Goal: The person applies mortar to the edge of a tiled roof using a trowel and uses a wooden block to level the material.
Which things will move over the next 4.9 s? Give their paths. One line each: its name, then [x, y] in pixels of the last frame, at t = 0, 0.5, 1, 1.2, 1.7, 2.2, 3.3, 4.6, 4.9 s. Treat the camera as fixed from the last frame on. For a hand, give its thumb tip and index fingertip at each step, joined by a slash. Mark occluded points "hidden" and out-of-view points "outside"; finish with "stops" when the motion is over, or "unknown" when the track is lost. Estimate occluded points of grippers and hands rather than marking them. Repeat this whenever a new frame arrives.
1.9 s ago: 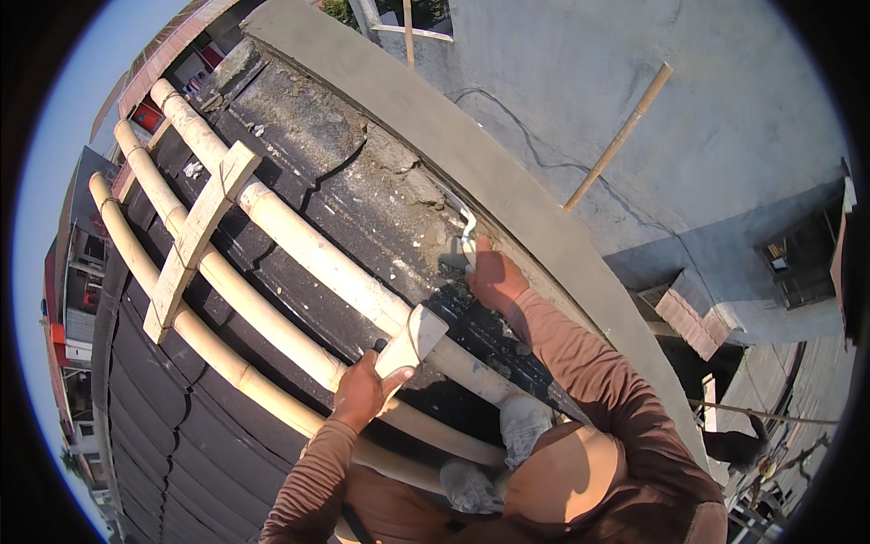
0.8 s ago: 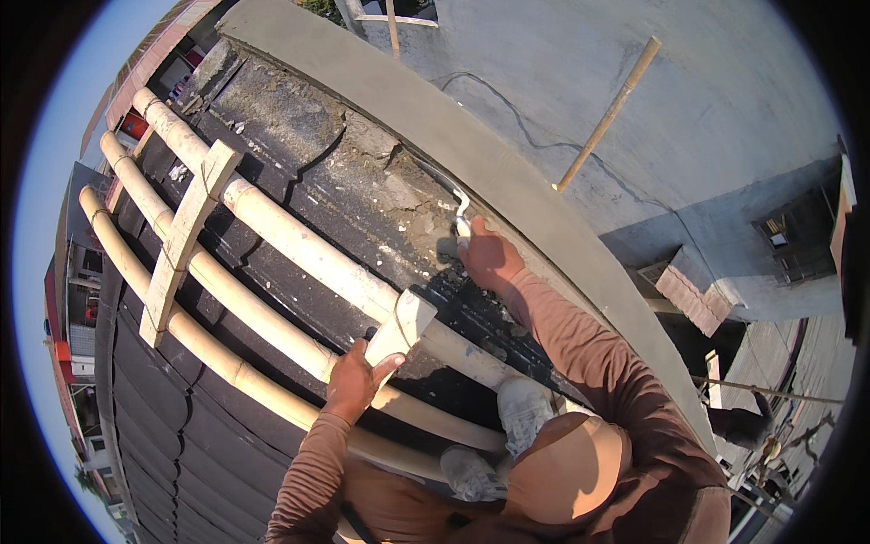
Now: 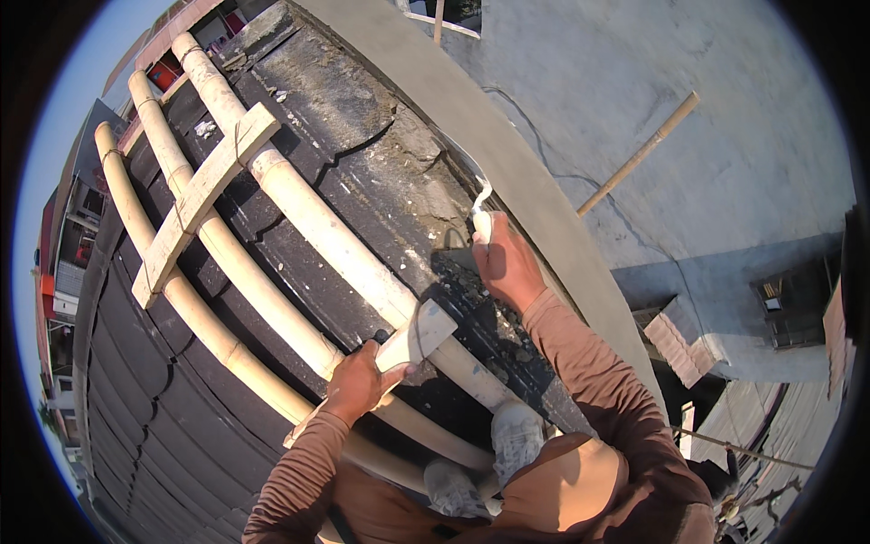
metal trowel with wooden handle: [481, 190] [468, 177] [459, 195] [452, 157] [432, 156] [441, 154] [479, 200] [492, 296] [490, 303]
right hand: [480, 244]/[494, 227] [457, 225]/[475, 218] [456, 243]/[476, 231] [443, 212]/[464, 200] [423, 212]/[443, 196] [428, 211]/[450, 198] [472, 247]/[489, 234] [514, 319]/[507, 330] [503, 323]/[499, 336]

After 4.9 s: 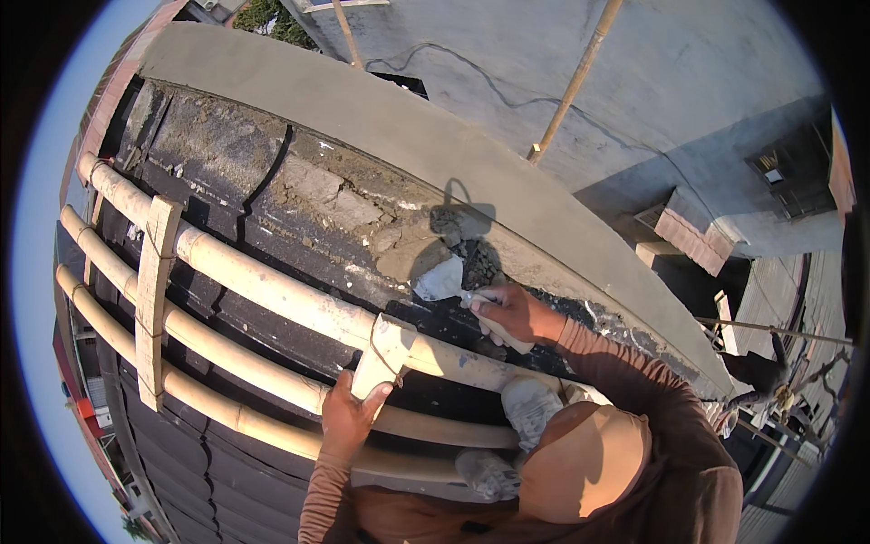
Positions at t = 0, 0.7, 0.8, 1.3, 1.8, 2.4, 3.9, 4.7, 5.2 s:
metal trowel with wooden handle: [453, 287] [527, 313] [557, 308] [673, 229] [660, 212] [559, 288] [335, 238] [462, 279] [482, 292]
left hand: [388, 389]/[360, 387] [365, 390]/[347, 375] [364, 392]/[346, 374] [365, 396]/[342, 371] [377, 396]/[347, 371] [364, 391]/[341, 369] [396, 387]/[358, 385] [326, 176]/[278, 188] [349, 175]/[293, 173]
right hand: [472, 305]/[475, 318] [563, 357]/[553, 346] [590, 354]/[575, 342] [695, 274]/[684, 278] [661, 249]/[670, 237] [572, 336]/[579, 317] [380, 289]/[380, 276] [500, 333]/[501, 311] [516, 347]/[517, 327]

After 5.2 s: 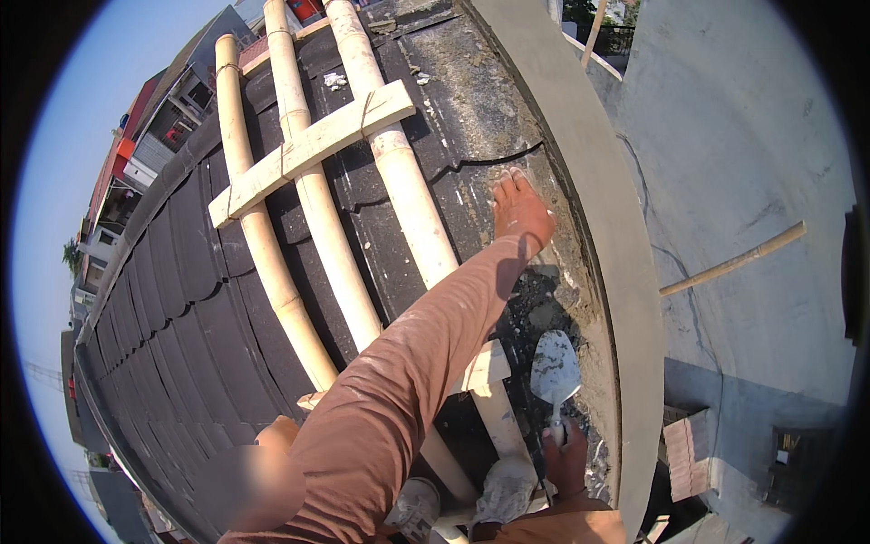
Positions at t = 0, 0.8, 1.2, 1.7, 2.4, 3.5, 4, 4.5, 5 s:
metal trowel with wooden handle: [556, 378] [515, 308] [361, 285] [333, 292] [348, 291] [370, 290] [446, 207] [459, 206] [525, 311]
left hand: [548, 217]/[510, 173] [502, 381]/[503, 363] [405, 356]/[400, 334] [386, 351]/[374, 333] [401, 358]/[387, 337] [416, 351]/[409, 341] [440, 250]/[422, 231] [446, 242]/[436, 216] [502, 388]/[502, 357]
right hand: [545, 435]/[555, 421] [521, 384]/[514, 365] [516, 244]/[557, 208] [497, 209]/[521, 170] [525, 303]/[546, 253] [556, 495]/[589, 469] [540, 500]/[561, 491] [539, 517]/[557, 513] [556, 382]/[539, 381]

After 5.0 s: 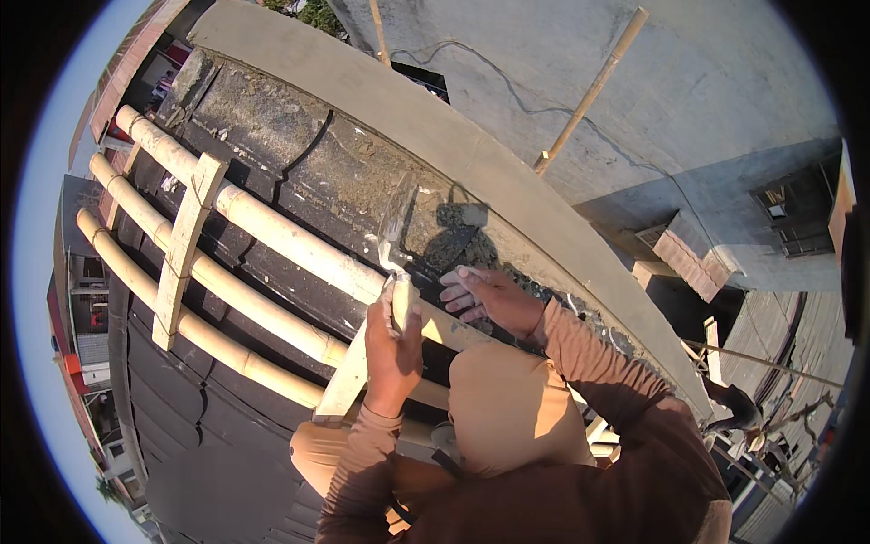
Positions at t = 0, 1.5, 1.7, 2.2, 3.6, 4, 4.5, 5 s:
metal trowel with wooden handle: [390, 245] [396, 211] [443, 266] [425, 179] [361, 113] [390, 151] [434, 198] [518, 220]
left hand: [414, 312]/[401, 289] [369, 348]/[357, 355] [370, 348]/[357, 348] [380, 344]/[365, 342] [383, 343]/[366, 341] [381, 343]/[363, 338] [380, 344]/[364, 341] [378, 346]/[362, 346]
right hand: [460, 278]/[453, 286] [401, 221]/[405, 236] [460, 276]/[467, 282] [447, 227]/[452, 213] [370, 155]/[378, 132] [408, 188]/[410, 165] [448, 243]/[452, 221] [523, 267]/[527, 243]

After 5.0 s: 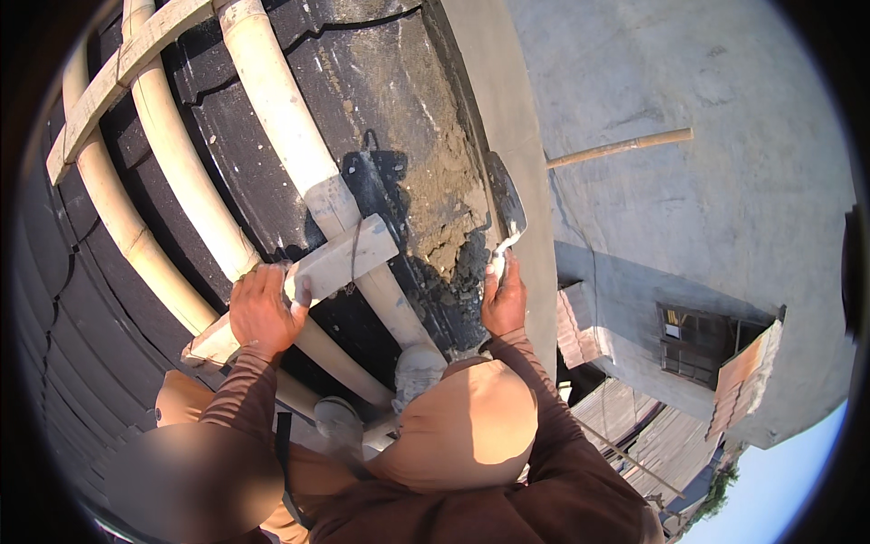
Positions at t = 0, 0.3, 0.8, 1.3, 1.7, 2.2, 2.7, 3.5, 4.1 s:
metal trowel with wooden handle: [510, 224] [506, 225] [495, 209] [490, 212] [485, 225] [458, 219] [469, 182] [486, 219] [469, 218]
right hand: [490, 269]/[505, 250] [486, 265]/[500, 250] [472, 245]/[489, 242] [465, 242]/[484, 236] [462, 260]/[481, 256] [447, 258]/[465, 250] [448, 225]/[464, 222] [464, 253]/[477, 251] [448, 253]/[465, 248]

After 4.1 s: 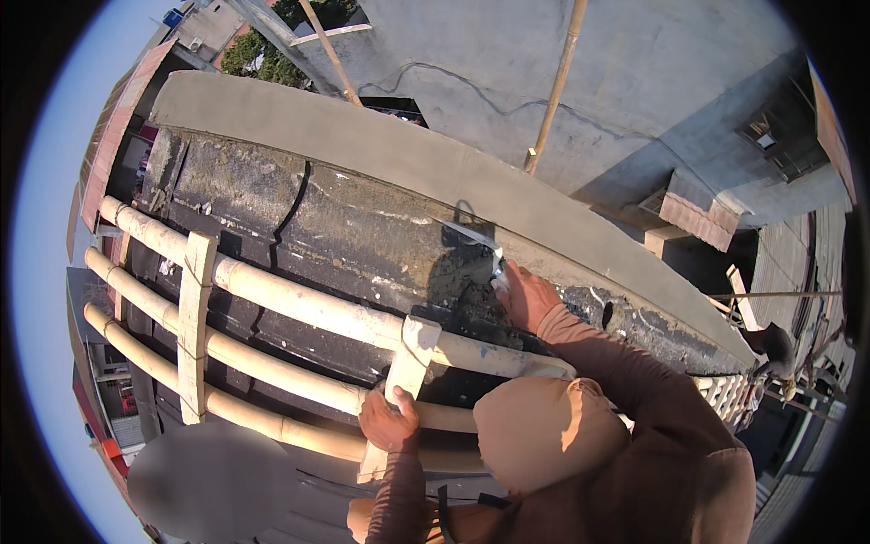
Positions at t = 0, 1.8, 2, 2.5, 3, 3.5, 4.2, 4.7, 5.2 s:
metal trowel with wooden handle: [491, 249] [458, 210] [462, 242] [443, 297] [439, 275] [495, 314] [324, 215] [479, 259] [543, 272]
right hand: [497, 287]/[508, 272] [471, 256]/[482, 236] [482, 286]/[486, 278] [471, 295]/[465, 321] [466, 283]/[453, 306] [515, 336]/[506, 358] [373, 213]/[362, 201] [535, 255]/[520, 237] [592, 294]/[574, 277]

